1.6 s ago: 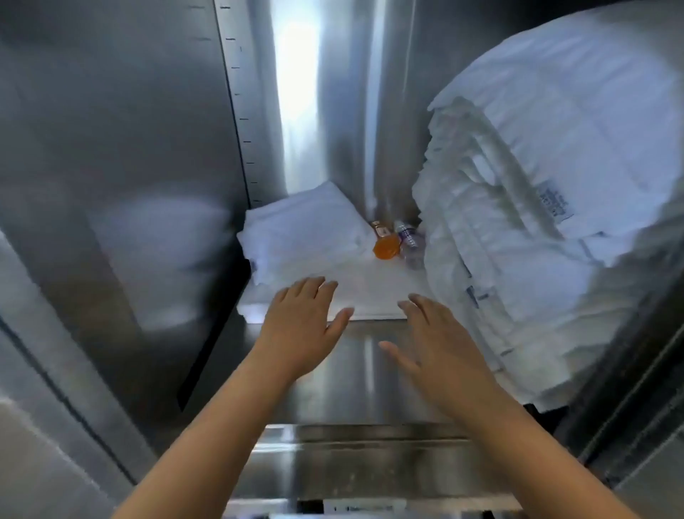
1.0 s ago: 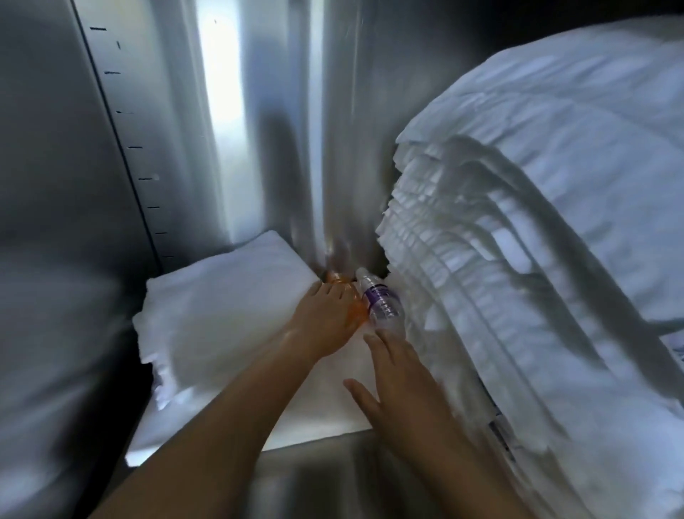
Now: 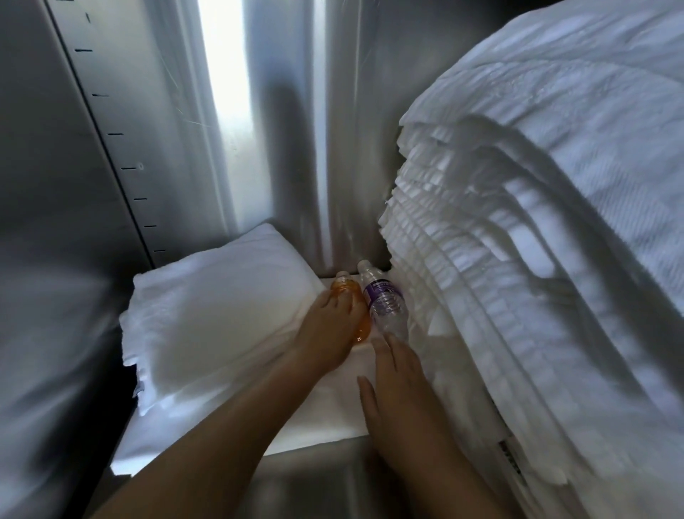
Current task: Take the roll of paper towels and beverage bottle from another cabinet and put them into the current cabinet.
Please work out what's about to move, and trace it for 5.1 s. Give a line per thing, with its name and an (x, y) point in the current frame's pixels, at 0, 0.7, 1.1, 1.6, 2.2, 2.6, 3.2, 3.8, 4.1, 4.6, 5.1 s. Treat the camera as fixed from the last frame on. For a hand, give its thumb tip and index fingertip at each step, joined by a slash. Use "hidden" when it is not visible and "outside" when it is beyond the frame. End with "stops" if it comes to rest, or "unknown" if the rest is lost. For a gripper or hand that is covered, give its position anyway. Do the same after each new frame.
orange drink bottle: (351, 306) (351, 321) (349, 337) (343, 352) (342, 380) (347, 412) (331, 437) outside outside hidden hidden
clear water bottle with purple label: (383, 300) (383, 298) (386, 312) (386, 328) (387, 360) (396, 390) (379, 414) outside outside hidden hidden
left hand: (356, 336)/(363, 296) (347, 350)/(352, 314) (344, 357)/(351, 318) (345, 379)/(338, 343) (362, 416)/(341, 388) (378, 475)/(344, 437) (368, 492)/(329, 454) outside outside unknown
right hand: (357, 366)/(372, 322) (373, 334)/(376, 300) (364, 364)/(372, 321) (365, 392)/(367, 348) (373, 455)/(382, 413) (387, 493)/(390, 463) (370, 505)/(410, 465) outside outside unknown

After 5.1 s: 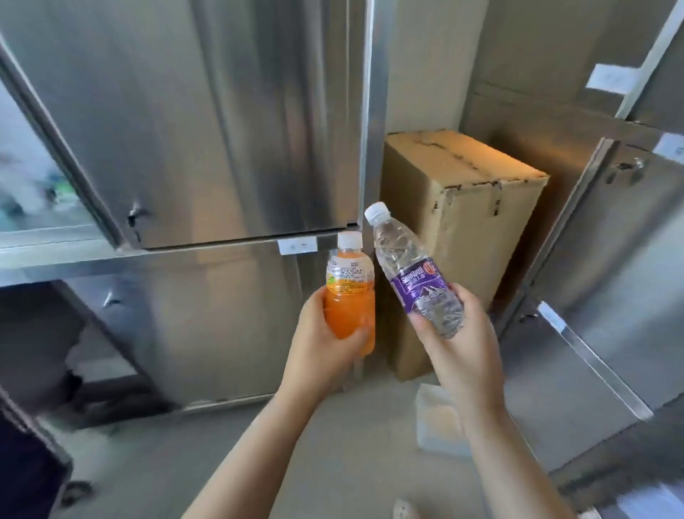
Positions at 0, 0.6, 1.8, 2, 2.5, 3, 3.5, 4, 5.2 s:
orange drink bottle: (349, 294) (46, 305) outside outside outside outside outside outside outside
clear water bottle with purple label: (415, 273) (113, 272) outside outside (1, 171) (10, 167) (29, 172) (28, 174) (18, 170)
left hand: (371, 326)/(335, 283) (90, 330)/(53, 310) outside outside (2, 211)/outside (9, 211)/outside (11, 214)/outside (11, 217)/outside (18, 211)/outside
right hand: (412, 314)/(441, 284) (136, 308)/(156, 273) outside/(24, 182) outside/(31, 178) (18, 206)/(53, 192) (23, 201)/(62, 189) (34, 211)/(70, 197) (44, 220)/(65, 194) (36, 216)/(55, 195)

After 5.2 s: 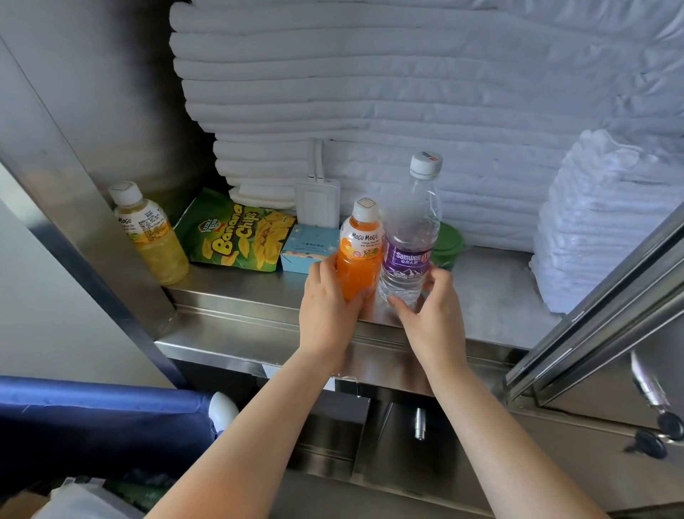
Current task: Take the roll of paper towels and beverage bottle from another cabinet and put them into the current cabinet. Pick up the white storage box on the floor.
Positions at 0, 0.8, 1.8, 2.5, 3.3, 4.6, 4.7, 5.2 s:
orange drink bottle: (360, 250) (350, 257) (190, 243) stops
clear water bottle with purple label: (409, 233) (402, 240) (229, 222) stops
left hand: (367, 286)/(336, 255) (360, 292)/(325, 263) (213, 278)/(174, 267) (261, 326)/(217, 297) outside outside outside outside
right hand: (388, 297)/(420, 269) (379, 305)/(412, 277) (231, 291)/(264, 262) (304, 339)/(313, 305) outside outside outside outside

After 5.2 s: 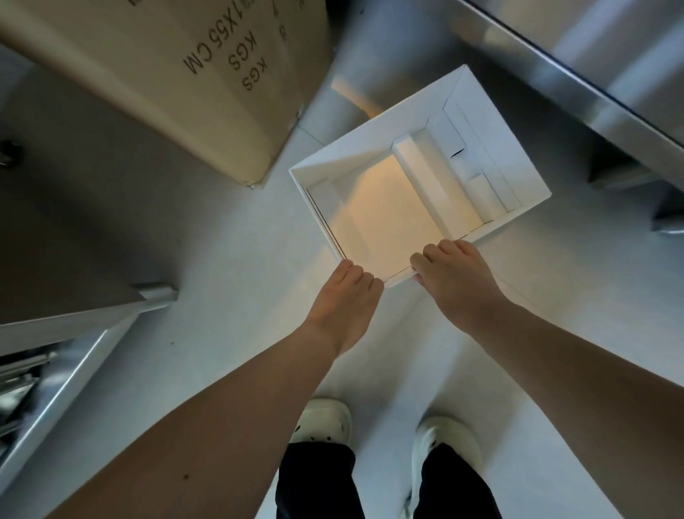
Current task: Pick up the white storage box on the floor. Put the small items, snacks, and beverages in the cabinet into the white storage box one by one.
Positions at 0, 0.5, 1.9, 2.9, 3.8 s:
white storage box: (417, 178) (461, 308) hidden hidden hidden
left hand: (368, 300)/(367, 296) (370, 404)/(373, 414) unknown
right hand: (418, 267)/(422, 269) (483, 379)/(484, 375) unknown

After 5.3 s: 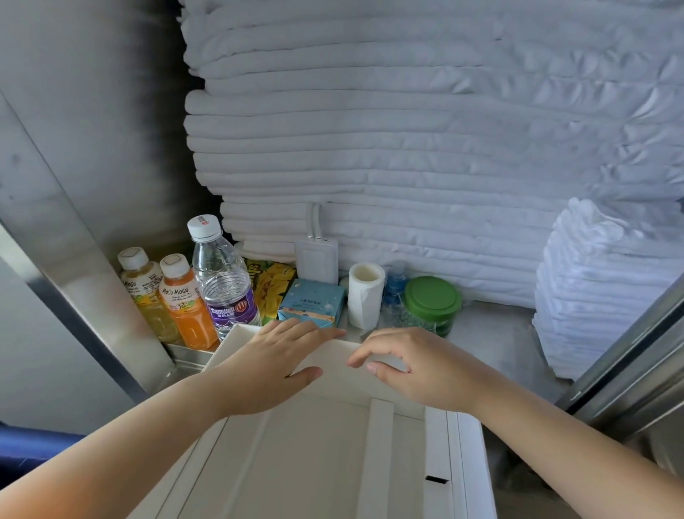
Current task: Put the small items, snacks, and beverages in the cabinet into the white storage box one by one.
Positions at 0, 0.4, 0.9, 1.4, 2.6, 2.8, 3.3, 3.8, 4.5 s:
white paper towel roll: (366, 295) (366, 295) (366, 295) (366, 295) (408, 321) (403, 320) (394, 317) stops
white storage box: (331, 444) (324, 437) (328, 437) (330, 439) (326, 448) (326, 449) (327, 447) (330, 448) (321, 462)
small blue bottle: (394, 285) (394, 285) (394, 285) (394, 285) (394, 285) (394, 285) (394, 285) (395, 285) (392, 328)
right hand: (364, 361)/(343, 360) (366, 352)/(346, 355) (365, 353)/(349, 349) (380, 308)/(367, 306) (426, 322)/(423, 322) (423, 322)/(419, 320) (403, 263)/(390, 255) (397, 264)/(391, 260) (415, 326)/(401, 319)

